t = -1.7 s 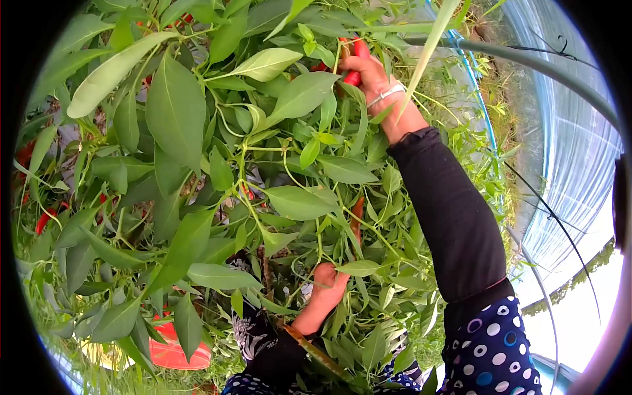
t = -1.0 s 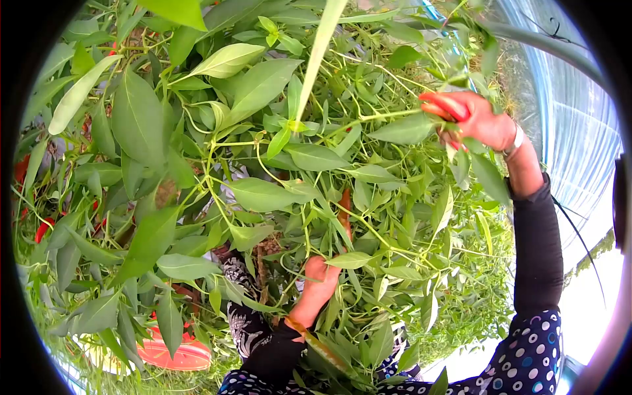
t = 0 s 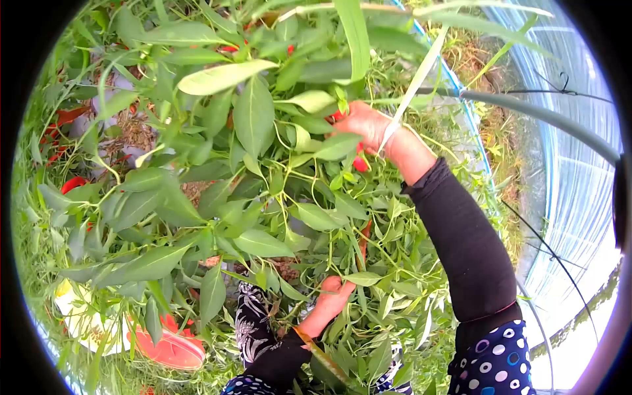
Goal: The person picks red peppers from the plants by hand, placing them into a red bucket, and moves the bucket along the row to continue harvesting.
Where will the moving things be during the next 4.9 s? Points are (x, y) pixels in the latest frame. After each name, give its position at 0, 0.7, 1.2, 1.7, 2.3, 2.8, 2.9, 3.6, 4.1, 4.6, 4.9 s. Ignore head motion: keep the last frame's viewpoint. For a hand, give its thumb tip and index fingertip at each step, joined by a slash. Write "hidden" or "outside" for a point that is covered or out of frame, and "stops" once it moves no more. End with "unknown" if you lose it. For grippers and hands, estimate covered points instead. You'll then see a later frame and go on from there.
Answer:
bunch of red peppers: (351, 138) outside hidden hidden hidden outside outside outside outside hidden hidden
left hand: (355, 279)/(354, 280) outside unknown
right hand: (329, 130)/(324, 126) outside unknown

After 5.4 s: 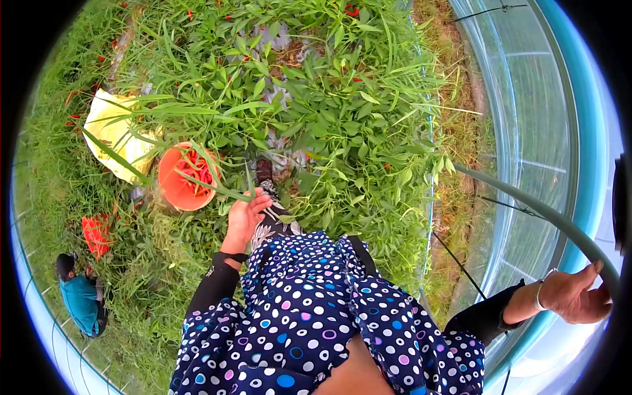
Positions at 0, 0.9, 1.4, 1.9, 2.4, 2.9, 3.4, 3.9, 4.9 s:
bunch of red and brownish peppers: hidden hidden hidden hidden hidden hidden hidden (321, 140) (382, 114)
left hand: (247, 191)/(259, 190) (173, 151)/(171, 140) (172, 168)/(169, 164) (175, 183)/(172, 176) (204, 157)/(201, 147) (315, 103)/(312, 93) (319, 140)/(319, 139) (299, 120)/(304, 111) (309, 134)/(312, 130)

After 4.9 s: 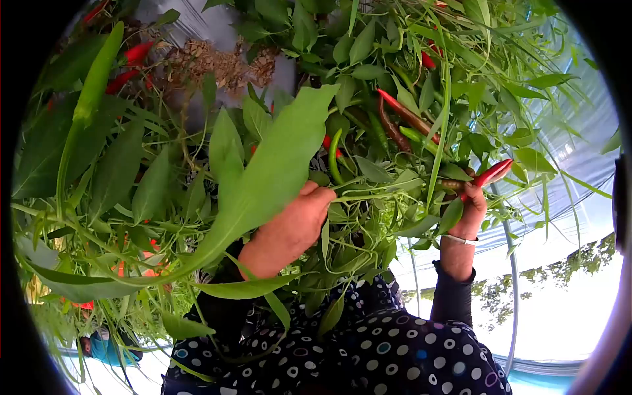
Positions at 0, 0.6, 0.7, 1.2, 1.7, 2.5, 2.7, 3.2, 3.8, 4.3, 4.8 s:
bunch of red and brownish peppers: (481, 178) (499, 169) (362, 123) (308, 161) (374, 118) (318, 138) (303, 143) (300, 157) (305, 151) (303, 150) (296, 147)
left hand: (321, 206)/(328, 197) (315, 201)/(313, 197) (316, 203)/(314, 199) (318, 203)/(317, 196) (323, 199)/(323, 192) (274, 146)/(294, 110) (291, 149)/(311, 118) (304, 151)/(309, 144) (310, 154)/(313, 144) stops
right hand: (467, 186)/(468, 170) (478, 198)/(491, 143) (375, 156)/(376, 123) (315, 168)/(317, 153) (367, 152)/(366, 126) (327, 167)/(339, 141) (320, 168)/(327, 139) (458, 73)/(454, 68) (450, 70)/(449, 64) (431, 50)/(430, 44) (419, 64)/(413, 50)

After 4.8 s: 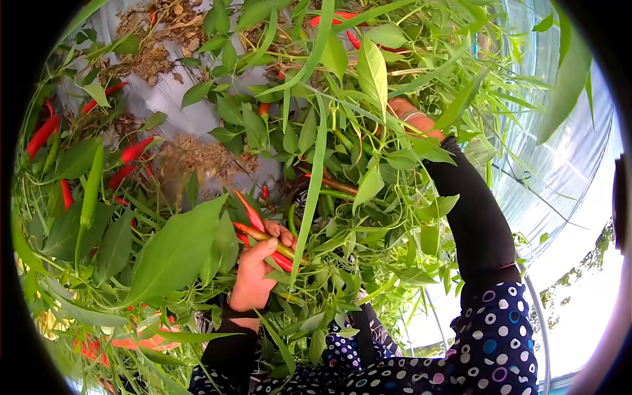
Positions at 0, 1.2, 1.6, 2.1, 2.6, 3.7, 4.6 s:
bunch of red and brownish peppers: (261, 237) (260, 238) (255, 254) (211, 235) (227, 246) (235, 232) (242, 224)
pair of red peppers: hidden (451, 208) (341, 298) (211, 233) (221, 244) (231, 233) (238, 226)
pair of curved red peppers: (334, 19) (334, 19) (334, 19) (334, 19) (341, 21) outside (396, 50)
left hand: (274, 243)/(275, 233) (254, 239)/(273, 227) (246, 253)/(266, 223) (222, 252)/(241, 214) (220, 259)/(243, 232) (229, 258)/(253, 216) (238, 245)/(259, 202)
right hand: (385, 121)/(376, 108) (428, 208)/(435, 202) (325, 319)/(316, 253) (251, 291)/(228, 234) (355, 20)/(353, 4) (421, 2)/(419, 0) (393, 71)/(398, 71)

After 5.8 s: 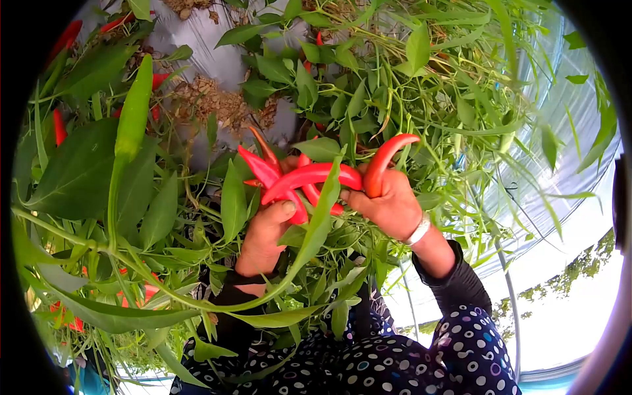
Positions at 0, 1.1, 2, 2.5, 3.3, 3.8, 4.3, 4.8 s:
bunch of red and brownish peppers: (281, 186) outside hidden hidden hidden hidden hidden hidden
pair of curved red peppers: (355, 170) outside hidden hidden hidden hidden hidden hidden
left hand: (297, 209)/(307, 162) outside (96, 377)/(75, 350) (170, 276)/(129, 244) (126, 253)/(109, 248) (138, 253)/(116, 249) (181, 288)/(163, 279) (153, 270)/(156, 257)
right hand: (351, 199)/(354, 191) outside (76, 304)/(56, 270) (215, 323)/(191, 305) (100, 190)/(66, 171) (156, 243)/(131, 231) (196, 335)/(183, 320) (182, 115)/(203, 73)

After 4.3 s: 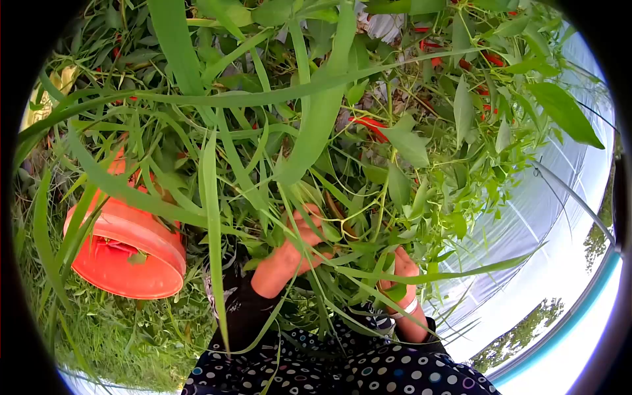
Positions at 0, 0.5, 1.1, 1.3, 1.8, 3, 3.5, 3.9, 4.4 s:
handful of red peppers: hidden hidden (376, 167) (371, 200) (355, 172) (408, 279) (276, 325) (93, 280) hidden
left hand: (332, 252)/(330, 242) (323, 235)/(319, 229) (323, 251)/(318, 238) (322, 251)/(319, 240) (320, 246)/(316, 234) (350, 239)/(331, 209) (330, 233)/(316, 206) (301, 218)/(297, 207) (255, 214)/(220, 196)
right hand: (375, 263)/(378, 252) (397, 188)/(398, 178) (408, 169)/(411, 154) (420, 178)/(411, 164) (365, 152)/(359, 144) (369, 269)/(365, 252) (307, 309)/(308, 302) (112, 297)/(100, 274) (256, 121)/(231, 114)

